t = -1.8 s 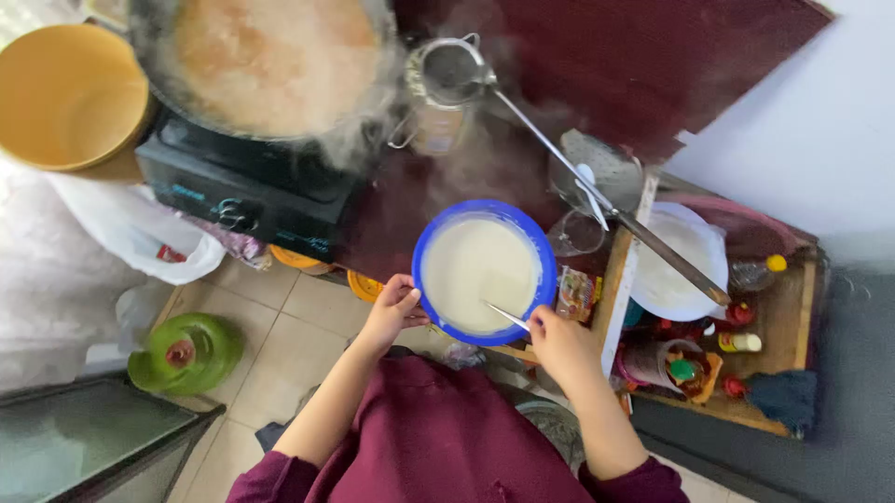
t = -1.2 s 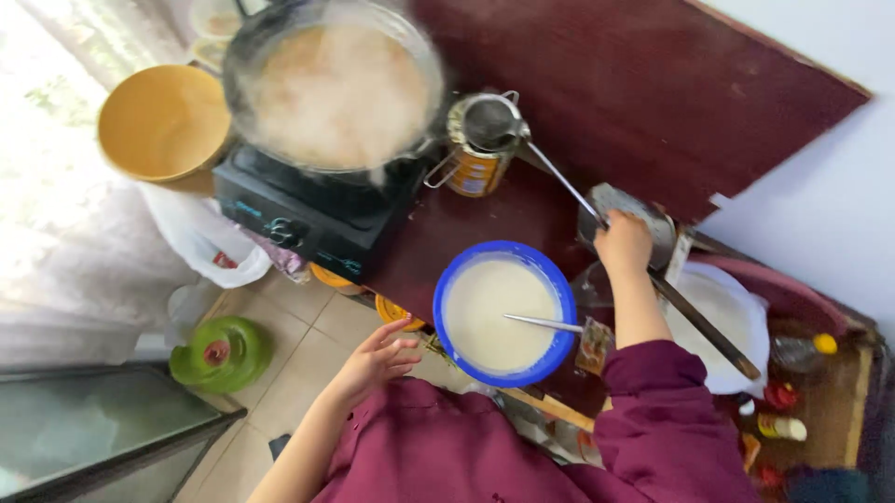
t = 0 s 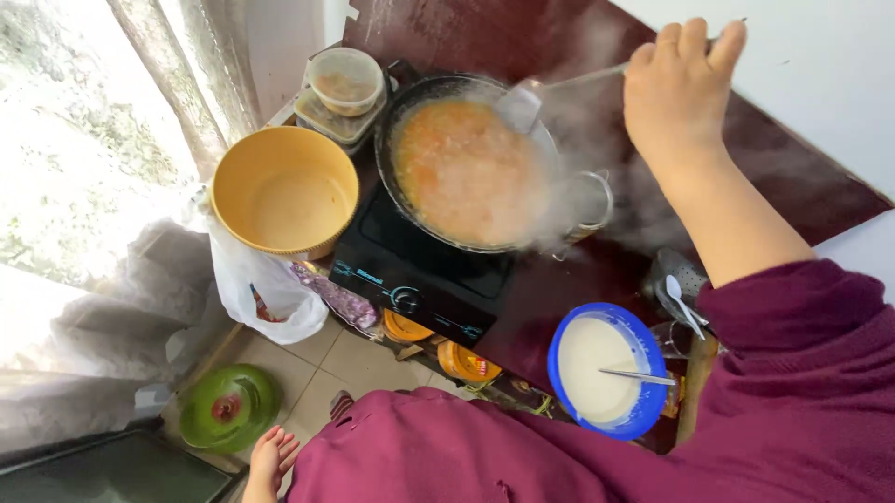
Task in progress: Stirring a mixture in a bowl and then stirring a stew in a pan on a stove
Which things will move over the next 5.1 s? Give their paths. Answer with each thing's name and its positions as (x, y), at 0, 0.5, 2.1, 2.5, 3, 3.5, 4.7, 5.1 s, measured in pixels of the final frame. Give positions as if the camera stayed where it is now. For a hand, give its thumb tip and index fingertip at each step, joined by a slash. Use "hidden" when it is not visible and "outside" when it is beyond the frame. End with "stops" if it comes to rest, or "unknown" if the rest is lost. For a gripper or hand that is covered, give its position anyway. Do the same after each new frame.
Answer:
long-handled metal spatula: (604, 73) (573, 117) (576, 108) (555, 127) (587, 96) (543, 157) (531, 114) (558, 154)
left hand: (281, 431)/(280, 426) (250, 418)/(250, 415) (244, 430)/(245, 425) (242, 435)/(242, 430) (243, 429)/(245, 423) (240, 435)/(241, 433) (230, 441)/(229, 440) (234, 431)/(235, 427)
right hand: (662, 79)/(661, 64) (602, 98)/(663, 114) (628, 96)/(622, 95) (584, 118)/(632, 130) (628, 99)/(656, 94) (582, 156)/(593, 180) (574, 121)/(590, 132) (624, 146)/(623, 163)

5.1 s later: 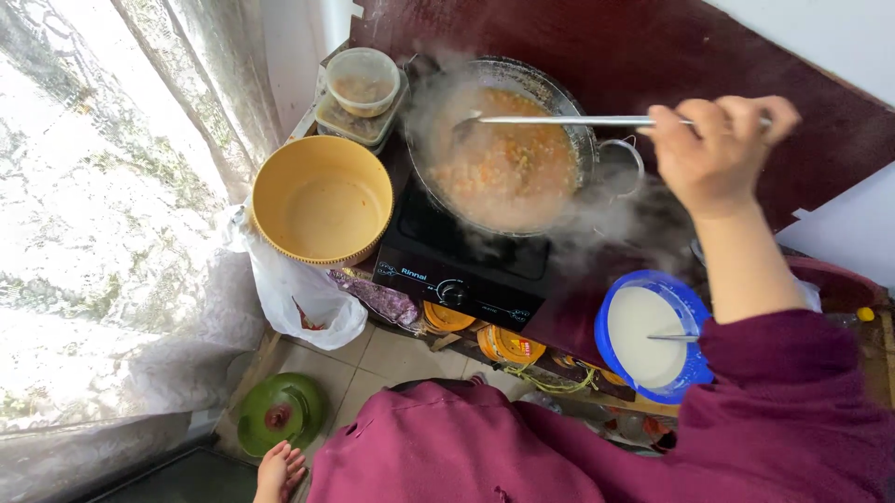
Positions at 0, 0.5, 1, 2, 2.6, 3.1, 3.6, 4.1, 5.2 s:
long-handled metal spatula: (594, 120) (617, 81) (619, 143) (591, 108) (591, 110) (580, 162) (572, 99) (603, 86) (579, 164)
right hand: (658, 102)/(659, 119) (650, 93)/(668, 101) (676, 146)/(689, 148) (644, 151)/(637, 143) (665, 149)/(649, 137) (623, 136)/(613, 141) (649, 106)/(632, 109) (658, 120)/(644, 118) (629, 125)/(623, 134)

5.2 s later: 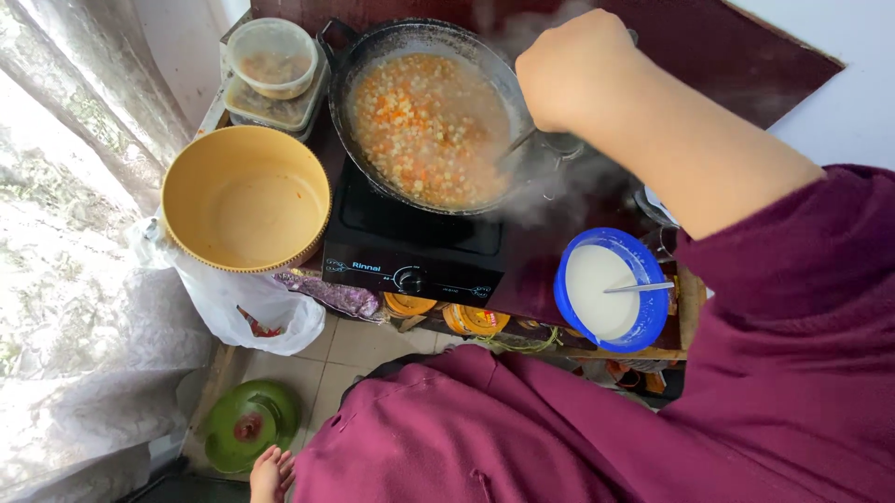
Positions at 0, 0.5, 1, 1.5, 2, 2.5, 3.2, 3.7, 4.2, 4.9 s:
long-handled metal spatula: (523, 138) (550, 61) (571, 38) (539, 75) (480, 63) (465, 70) (516, 47) (497, 74) (487, 53) (521, 92)
left hand: (278, 447)/(276, 443) (277, 450)/(276, 446) (282, 443)/(280, 436) (316, 458)/(311, 454) outside/(340, 502) (348, 499)/(344, 497) (333, 474)/(329, 473) (333, 482)/(329, 481) (333, 476)/(329, 474) (324, 456)/(319, 452)
right hand: (569, 93)/(564, 102) (601, 51)/(612, 48) (667, 43)/(659, 38) (592, 27)/(609, 28) (510, 8)/(541, 5) (496, 14)/(520, 6) outside (531, 23)/(558, 13) outside (557, 28)/(583, 18)

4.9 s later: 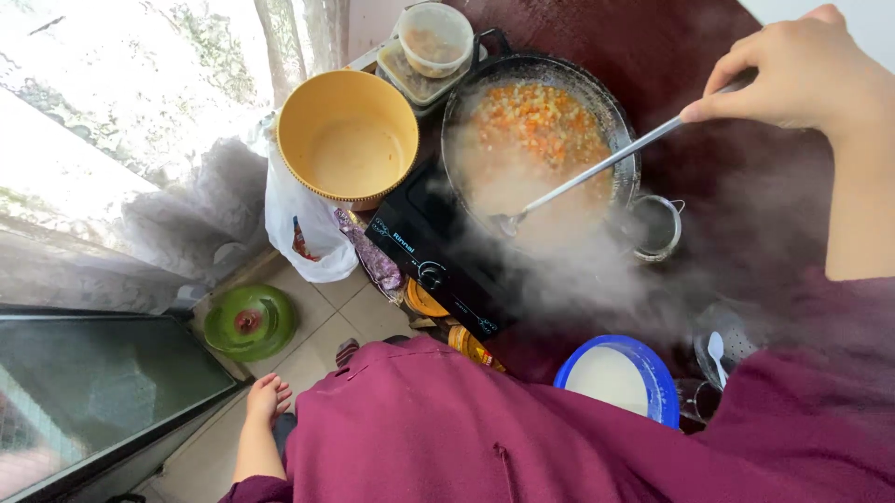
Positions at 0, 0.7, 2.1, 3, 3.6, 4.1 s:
long-handled metal spatula: (615, 156) (647, 112) (596, 142) (629, 175) (576, 191) (603, 149)
left hand: (279, 374)/(278, 370) (275, 388)/(275, 383) (245, 346)/(248, 341) (235, 356)/(239, 351) (235, 358)/(237, 354) (240, 350)/(243, 345)
right hand: (680, 114)/(713, 119) (727, 89)/(777, 110) (618, 207)/(597, 217) (672, 239)/(672, 247) (619, 242)/(606, 264) (624, 216)/(626, 226)

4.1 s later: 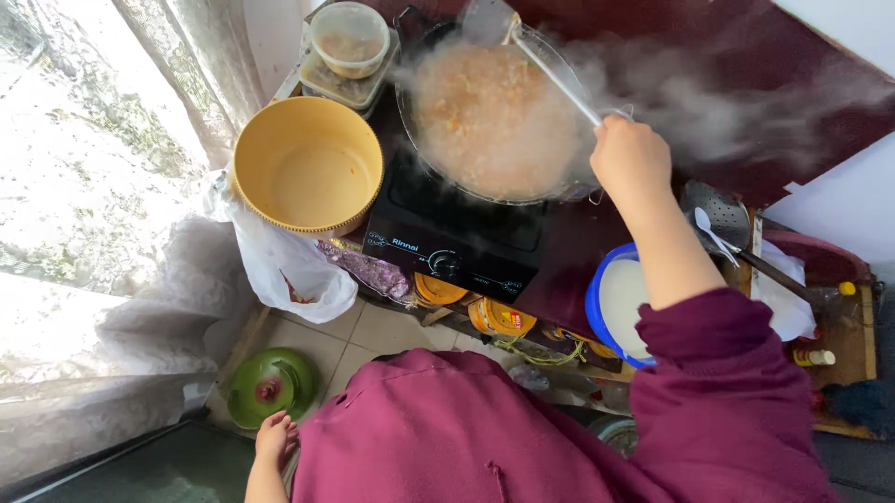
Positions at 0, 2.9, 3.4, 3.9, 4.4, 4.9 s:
long-handled metal spatula: (562, 82) (616, 161) (632, 123) (591, 78) (558, 117) (550, 96)
right hand: (605, 135)/(608, 144) (656, 216)/(655, 221) (671, 182)/(669, 187) (626, 124)/(629, 127) (609, 132)/(606, 143) (596, 121)/(593, 135)

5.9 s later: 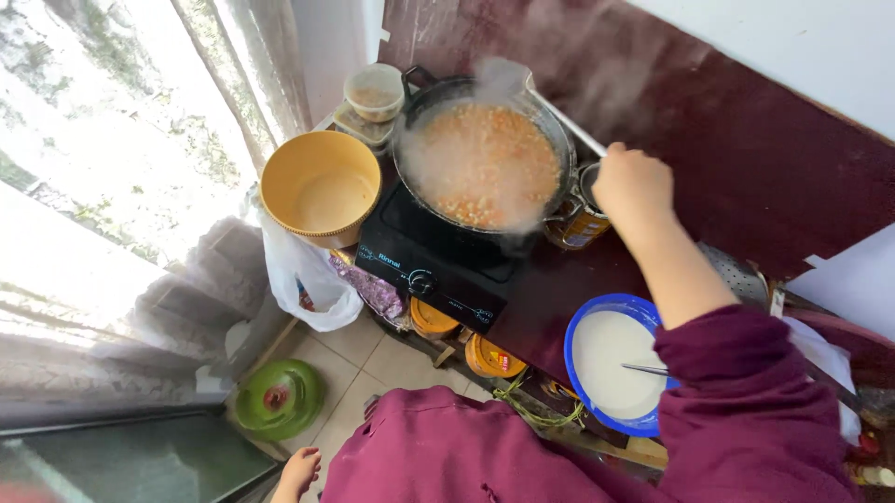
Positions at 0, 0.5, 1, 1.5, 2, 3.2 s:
long-handled metal spatula: (571, 124) (533, 167) (555, 184) (526, 244) (533, 188) (552, 184)
left hand: (321, 450)/(323, 449) (303, 442)/(307, 440) (291, 401)/(292, 398) (288, 403)/(287, 400) (284, 397)/(285, 396) (294, 389)/(294, 387)
right hand: (614, 170)/(617, 168) (573, 196)/(576, 209) (605, 226)/(614, 251) (576, 281)/(588, 309) (576, 236)/(582, 256) (590, 235)/(599, 246)

